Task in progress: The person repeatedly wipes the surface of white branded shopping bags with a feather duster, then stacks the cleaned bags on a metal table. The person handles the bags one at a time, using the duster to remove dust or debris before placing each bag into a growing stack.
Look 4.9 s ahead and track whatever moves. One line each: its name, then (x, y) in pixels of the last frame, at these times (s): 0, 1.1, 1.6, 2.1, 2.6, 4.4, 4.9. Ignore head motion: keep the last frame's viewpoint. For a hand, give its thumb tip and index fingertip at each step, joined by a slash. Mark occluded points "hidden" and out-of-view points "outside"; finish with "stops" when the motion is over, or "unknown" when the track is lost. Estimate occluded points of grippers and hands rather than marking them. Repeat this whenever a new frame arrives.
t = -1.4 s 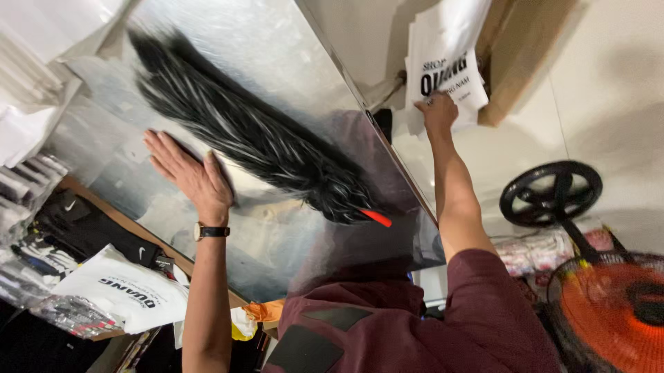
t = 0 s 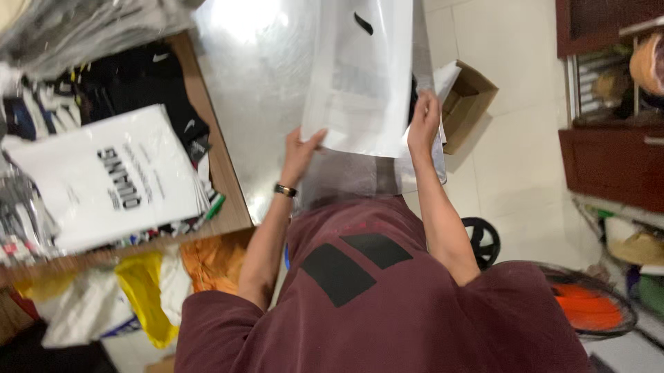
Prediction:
black-and-grey feather duster: (413, 93) (293, 142) (286, 130) (315, 131) (350, 107) (331, 119) (361, 113)
white branded shopping bag: (360, 78) (315, 89) (315, 89) (321, 98) (312, 118) (310, 137) (320, 136)
left hand: (324, 131)/(324, 130) (326, 153)/(293, 133) (337, 161)/(285, 128) (336, 160)/(284, 136) (342, 163)/(286, 139) (316, 168)/(280, 139) unknown
right hand: (419, 97)/(424, 87) (351, 154)/(338, 134) (348, 131)/(335, 111) (379, 145)/(371, 123) (385, 139)/(384, 118) (355, 129)/(349, 107) (378, 123)/(378, 103)

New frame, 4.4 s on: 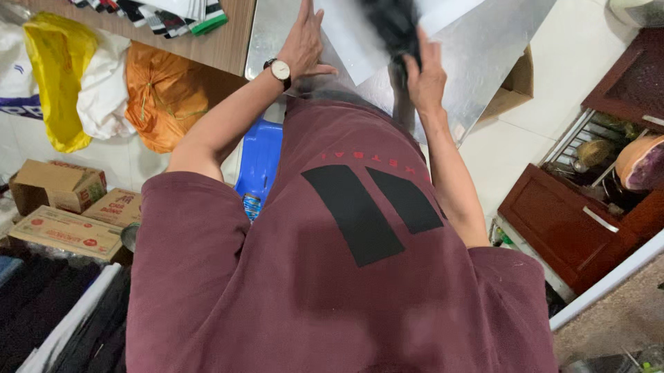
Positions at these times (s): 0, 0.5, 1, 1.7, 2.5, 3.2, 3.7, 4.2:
black-and-grey feather duster: (394, 23) (427, 40) (485, 54) (402, 53) (448, 37) (411, 90) (463, 44) (441, 42)
white branded shopping bag: (358, 29) (371, 36) (384, 43) (366, 50) (369, 33) (401, 44) (375, 45) (368, 40)
right hand: (410, 56)/(424, 24) (434, 65)/(451, 42) (482, 95)/(506, 82) (421, 82)/(433, 56) (464, 64)/(476, 29) (452, 133)/(455, 110) (468, 40)/(491, 17) (455, 69)/(470, 38)

